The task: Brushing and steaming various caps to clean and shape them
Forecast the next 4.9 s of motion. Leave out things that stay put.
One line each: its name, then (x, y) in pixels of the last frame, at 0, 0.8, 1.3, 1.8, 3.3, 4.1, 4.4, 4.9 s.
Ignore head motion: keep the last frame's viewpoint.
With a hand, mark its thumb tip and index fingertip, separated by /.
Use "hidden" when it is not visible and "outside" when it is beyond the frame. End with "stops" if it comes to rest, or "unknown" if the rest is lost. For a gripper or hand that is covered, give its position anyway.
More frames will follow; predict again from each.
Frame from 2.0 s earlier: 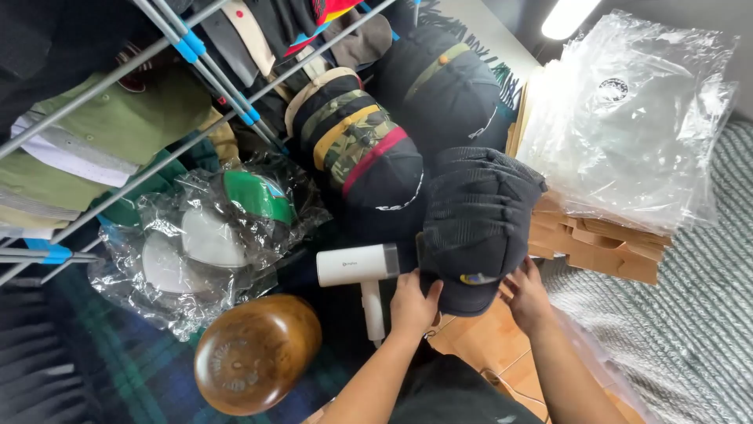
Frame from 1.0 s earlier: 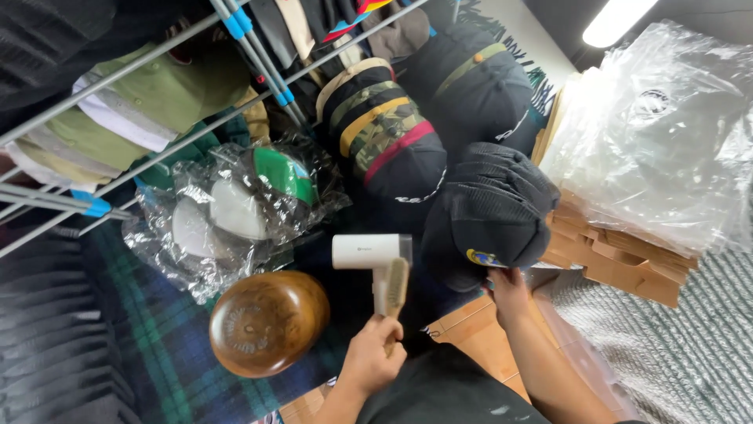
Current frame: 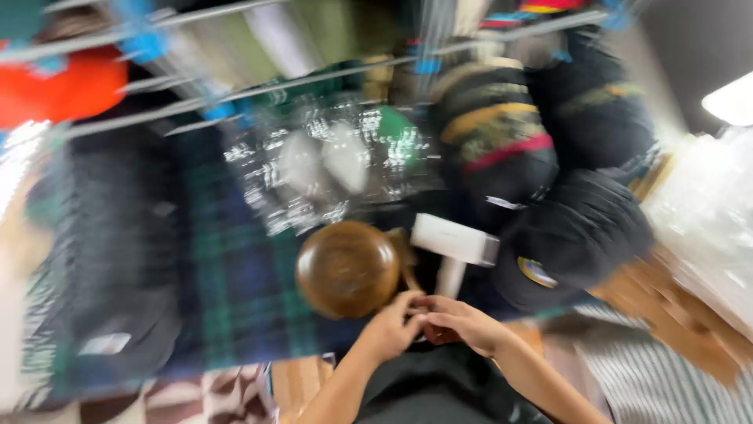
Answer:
stack of black caps with round white patch: (118, 316) (118, 316) (115, 316) (107, 323) (198, 207) (211, 186) (185, 179) (204, 175)
left hand: (423, 316)/(424, 295) (104, 394)/(105, 393) (95, 387)/(102, 384) (114, 364)/(123, 367) (173, 256)/(183, 243) (187, 227)/(201, 216) (181, 215)/(179, 209) (195, 203)/(197, 197)
right hand: (427, 317)/(410, 307) (110, 285)/(109, 263) (99, 260)/(102, 239) (50, 329)/(67, 303) (289, 233)/(286, 221) (260, 234)/(265, 220) (167, 196)/(211, 169) (192, 151)/(235, 156)

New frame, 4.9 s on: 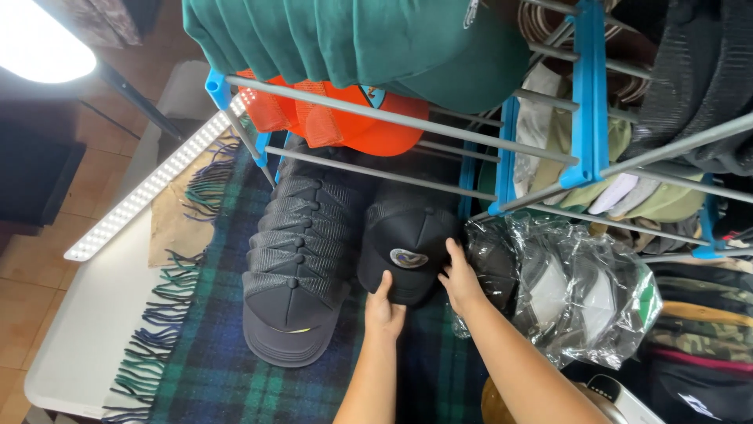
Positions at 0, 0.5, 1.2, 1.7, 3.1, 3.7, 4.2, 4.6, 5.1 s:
stack of black caps with round white patch: (408, 241) (410, 230) (408, 238) (404, 239) (414, 229) (412, 228) (408, 227) (406, 225) (416, 216)
left hand: (389, 268)/(384, 257) (392, 278)/(396, 285) (396, 271)/(384, 272) (392, 273)/(378, 284) (400, 276)/(399, 285) (398, 275)/(390, 296) (395, 274)/(399, 288) (392, 279)/(393, 281) (396, 157)/(392, 136)
right hand: (445, 235)/(456, 241) (429, 246)/(463, 223) (410, 209)/(421, 181) (411, 219)/(419, 192) (431, 157)/(432, 148) (439, 196)/(450, 166) (421, 224)/(440, 189) (445, 155)/(458, 140) (442, 153)/(441, 150)

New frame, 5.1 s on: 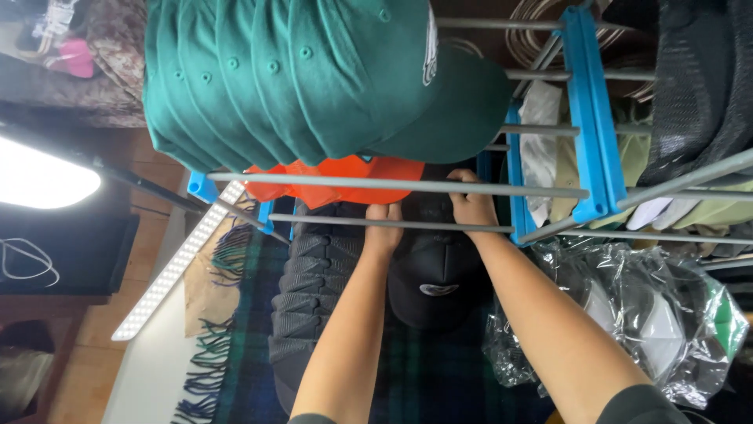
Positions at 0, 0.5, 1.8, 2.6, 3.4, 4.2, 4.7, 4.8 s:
left hand: (400, 197)/(394, 177) (401, 172)/(401, 162) (411, 263)/(394, 242) (438, 328)/(433, 304) outside outside outside outside
right hand: (450, 183)/(448, 180) (456, 204)/(457, 197) (452, 238)/(453, 223) outside/(478, 410) outside unknown

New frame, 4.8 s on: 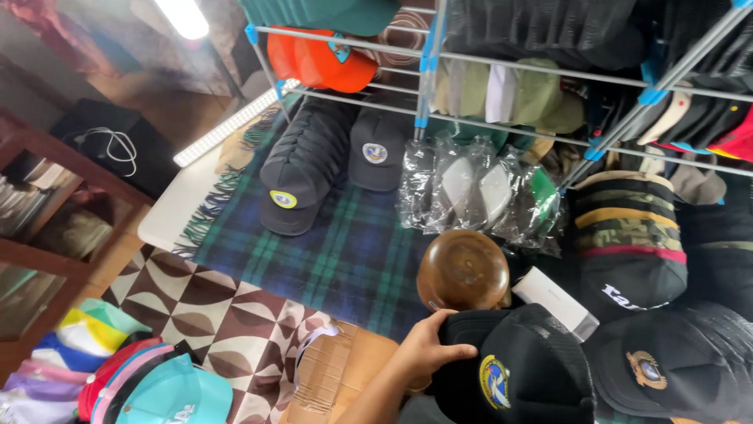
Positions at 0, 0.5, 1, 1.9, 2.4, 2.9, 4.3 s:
wooden cap brush: (501, 307) (501, 307) (501, 307) (501, 303) (526, 318) (496, 240) (516, 233)
black mesh cap with yellow and blue patch: (518, 367) (459, 279) (462, 290) (466, 286) (461, 287) (457, 287) (464, 285)
left hand: (475, 350)/(464, 318) (419, 280)/(391, 280) (439, 320)/(409, 321) (457, 327)/(411, 292) (445, 323)/(419, 304) (438, 325)/(416, 307) (444, 325)/(418, 307)
right hand: (528, 385)/(524, 373) (506, 242)/(500, 231) (494, 240)/(485, 239) (495, 334)/(496, 322) (527, 353)/(538, 335) (493, 285)/(498, 286) (542, 239)/(524, 232)

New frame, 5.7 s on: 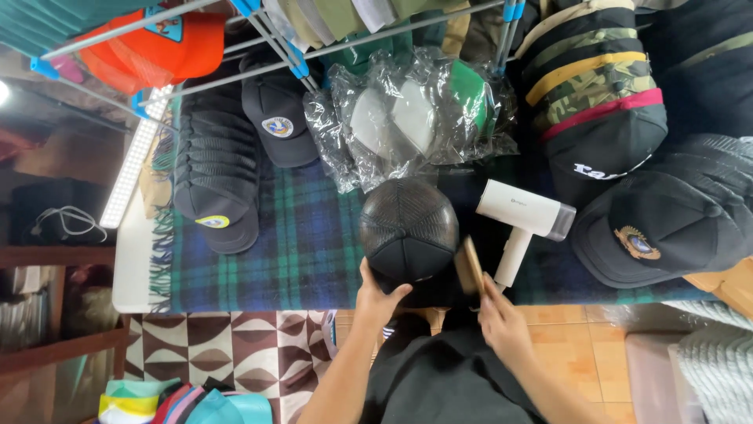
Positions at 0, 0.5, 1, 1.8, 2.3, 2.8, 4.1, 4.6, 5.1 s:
wooden cap brush: (472, 267) (451, 182) (465, 256) (460, 229) (490, 258) (461, 192) (454, 266) (420, 266) (432, 277)
black mesh cap with yellow and blue patch: (408, 239) (410, 245) (406, 238) (411, 232) (419, 235) (429, 238) (431, 230) (428, 232) (421, 232)
left hand: (410, 286)/(367, 256) (404, 288)/(379, 271) (393, 285)/(376, 280) (414, 291)/(407, 290) (440, 313)/(445, 323) (436, 241)/(445, 210) (425, 234)/(425, 202) (407, 232)/(420, 201) (393, 225)/(414, 195)
right hand: (486, 297)/(482, 275) (471, 213)/(467, 198) (448, 286)/(466, 269) (450, 278)/(453, 255) (491, 298)/(495, 273) (469, 219)/(469, 203) (426, 291)/(453, 278) (404, 299)/(421, 287) (415, 307)/(435, 292)

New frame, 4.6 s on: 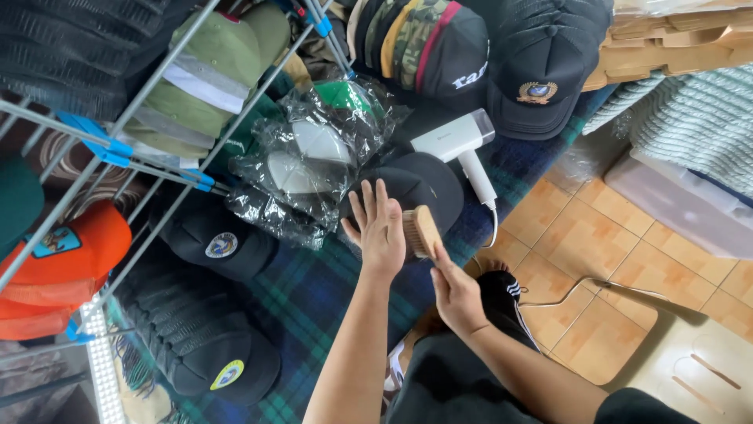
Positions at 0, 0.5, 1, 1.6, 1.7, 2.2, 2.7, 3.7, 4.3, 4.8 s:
wooden cap brush: (425, 233) (441, 233) (463, 217) (467, 180) (436, 160) (482, 188) (398, 167) (391, 221) (329, 258) (353, 175)
black mesh cap with yellow and blue patch: (406, 203) (402, 207) (399, 205) (402, 201) (401, 202) (407, 199) (417, 214) (417, 228) (423, 227) (419, 218)
left hand: (391, 198)/(380, 180) (375, 203)/(372, 180) (407, 195)/(370, 184) (377, 184)/(357, 181) (378, 184)/(359, 178) (394, 175)/(380, 169) (409, 187)/(393, 172) (414, 273)/(388, 274) (420, 270)/(418, 277) (415, 272)/(403, 276)
right hand: (437, 270)/(440, 245) (451, 267)/(454, 241) (475, 247)/(475, 224) (495, 198)/(479, 181) (469, 178)/(450, 163) (519, 196)/(497, 184) (432, 179)/(411, 163) (429, 190)/(415, 193) (347, 250)/(352, 248) (372, 163)/(365, 163)

